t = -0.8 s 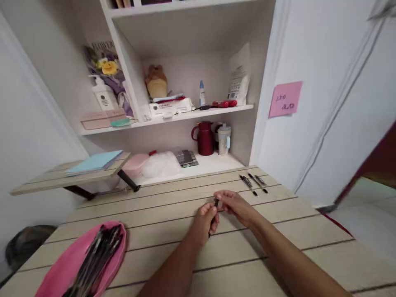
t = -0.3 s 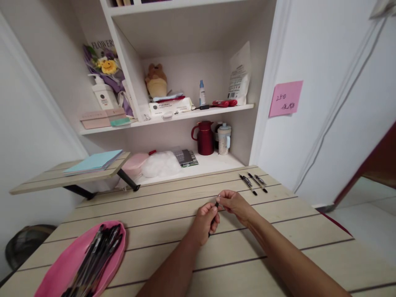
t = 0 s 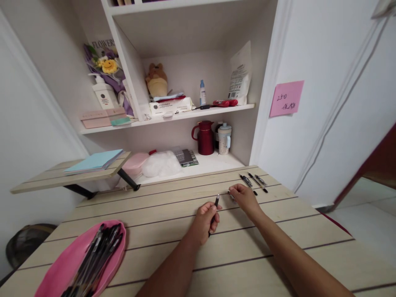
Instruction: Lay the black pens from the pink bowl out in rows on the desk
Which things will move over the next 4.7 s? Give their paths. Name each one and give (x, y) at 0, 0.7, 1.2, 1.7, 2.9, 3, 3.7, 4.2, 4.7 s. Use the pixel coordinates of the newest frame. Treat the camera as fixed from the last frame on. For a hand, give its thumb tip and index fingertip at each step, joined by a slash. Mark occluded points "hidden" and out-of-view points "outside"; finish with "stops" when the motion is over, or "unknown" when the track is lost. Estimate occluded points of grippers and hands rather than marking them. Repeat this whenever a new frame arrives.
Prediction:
black pen: (214, 212) (214, 212) (215, 213) (216, 207) (210, 210) (201, 209) (87, 245) (90, 245) hidden
clear and black pen cap: (231, 196) (231, 196) (227, 183) (220, 191) (212, 196) (205, 193) (91, 235) (96, 236) hidden
left hand: (216, 206)/(220, 209) (216, 206)/(220, 209) (218, 209)/(222, 210) (217, 207)/(221, 210) (214, 209)/(214, 206) (207, 208)/(204, 204) (84, 255)/(86, 252) (90, 244)/(88, 241) (190, 222)/(192, 216)
right hand: (230, 186)/(231, 193) (228, 190)/(229, 192) (226, 183)/(229, 185) (217, 194)/(221, 195) (228, 214)/(238, 224) (233, 226)/(242, 234) (234, 235)/(239, 238) (241, 213)/(245, 220) (250, 190)/(251, 192)

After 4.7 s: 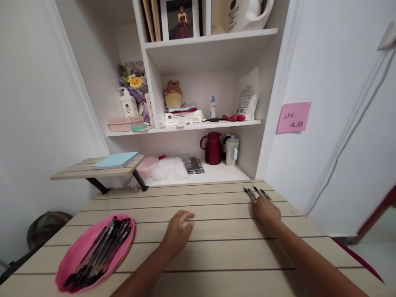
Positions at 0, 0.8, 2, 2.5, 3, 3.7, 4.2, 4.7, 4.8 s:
black pen: (250, 195) (211, 219) (203, 216) (196, 210) (209, 216) (213, 218) stops
left hand: (193, 223)/(196, 218) (211, 206)/(214, 208) (204, 205)/(206, 209) (199, 201)/(201, 204) (211, 207)/(216, 212) (215, 211)/(221, 219) stops
right hand: (255, 203)/(256, 205) (254, 198)/(257, 198) (209, 224)/(210, 220) (209, 228)/(207, 221) (224, 198)/(226, 198) (222, 205)/(221, 195) (221, 204)/(219, 199) (218, 204)/(218, 203) (218, 203)/(220, 205)

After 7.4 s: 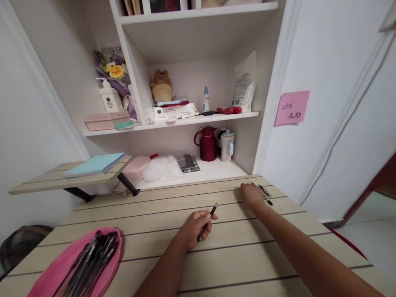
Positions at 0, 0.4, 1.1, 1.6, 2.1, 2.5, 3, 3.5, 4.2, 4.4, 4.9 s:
black pen: (208, 222) (207, 221) (208, 220) (207, 222) (210, 222) (159, 199) (83, 253) hidden hidden hidden hidden
black pen: (267, 198) (267, 198) (267, 198) (267, 198) (267, 198) (267, 198) (267, 198) (262, 194) (222, 205) (219, 218) (222, 223)
clear and black pen cap: (239, 196) (236, 198) (220, 198) (216, 208) (217, 210) (161, 199) (72, 256) hidden hidden hidden hidden
left hand: (210, 214)/(216, 219) (210, 214)/(217, 220) (210, 215)/(217, 220) (212, 218)/(214, 224) (214, 217)/(215, 222) (157, 209)/(157, 207) (79, 261)/(81, 262) unknown
right hand: (248, 193)/(244, 192) (239, 202)/(239, 200) (217, 200)/(218, 198) (211, 208)/(214, 209) (211, 209)/(213, 213) (228, 238)/(229, 242) (227, 244)/(226, 242) (263, 208)/(264, 210) (235, 214)/(240, 222) (230, 225)/(237, 233) (258, 183)/(262, 185)

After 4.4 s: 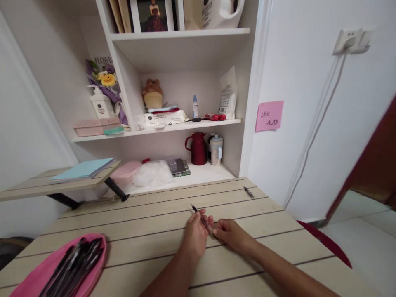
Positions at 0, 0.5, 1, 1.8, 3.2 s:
black pen: (203, 219) (206, 227) (211, 229) (216, 228) (216, 227)
left hand: (200, 211)/(203, 211) (206, 213)/(211, 215) (212, 217)/(217, 219) (218, 222)/(224, 223) (218, 223)/(222, 230)
right hand: (214, 226)/(221, 234) (243, 186)/(247, 188) (246, 174)/(244, 177) (223, 201)/(225, 197) (220, 212)/(220, 212)

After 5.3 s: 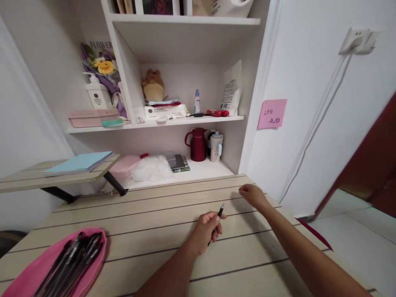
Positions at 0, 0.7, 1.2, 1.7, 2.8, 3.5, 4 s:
black pen: (217, 223) (212, 222) (213, 223) (213, 223) (215, 223) (216, 223) (92, 232)
clear and black pen cap: (249, 190) (249, 190) (249, 190) (247, 188) (218, 204) (220, 212) (85, 234)
left hand: (220, 218)/(225, 220) (216, 213)/(219, 217) (216, 214)/(218, 219) (215, 213)/(221, 216) (220, 219)/(222, 221) (220, 225)/(223, 226) (92, 242)/(98, 243)
right hand: (236, 193)/(239, 195) (218, 202)/(215, 203) (215, 206)/(218, 209) (248, 190)/(248, 193) (216, 204)/(218, 207) (219, 213)/(221, 217) (210, 258)/(215, 265)

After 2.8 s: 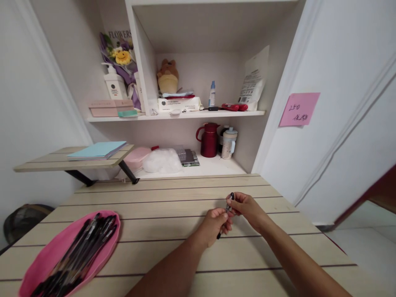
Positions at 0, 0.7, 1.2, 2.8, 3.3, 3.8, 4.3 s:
black pen: (225, 219) (226, 218) (108, 213) hidden hidden hidden hidden
clear and black pen cap: (231, 200) (232, 207) (104, 213) hidden hidden hidden hidden
pink bowl: (74, 252) (74, 252) (74, 252) hidden (99, 245) (107, 250) (107, 250)
left hand: (230, 215)/(232, 218) (230, 221)/(233, 222) (108, 222)/(114, 223) unknown
right hand: (227, 200)/(229, 203) (230, 209)/(231, 214) (218, 251)/(222, 259) outside (220, 296)/outside (226, 245)/(225, 231) (230, 200)/(240, 179)

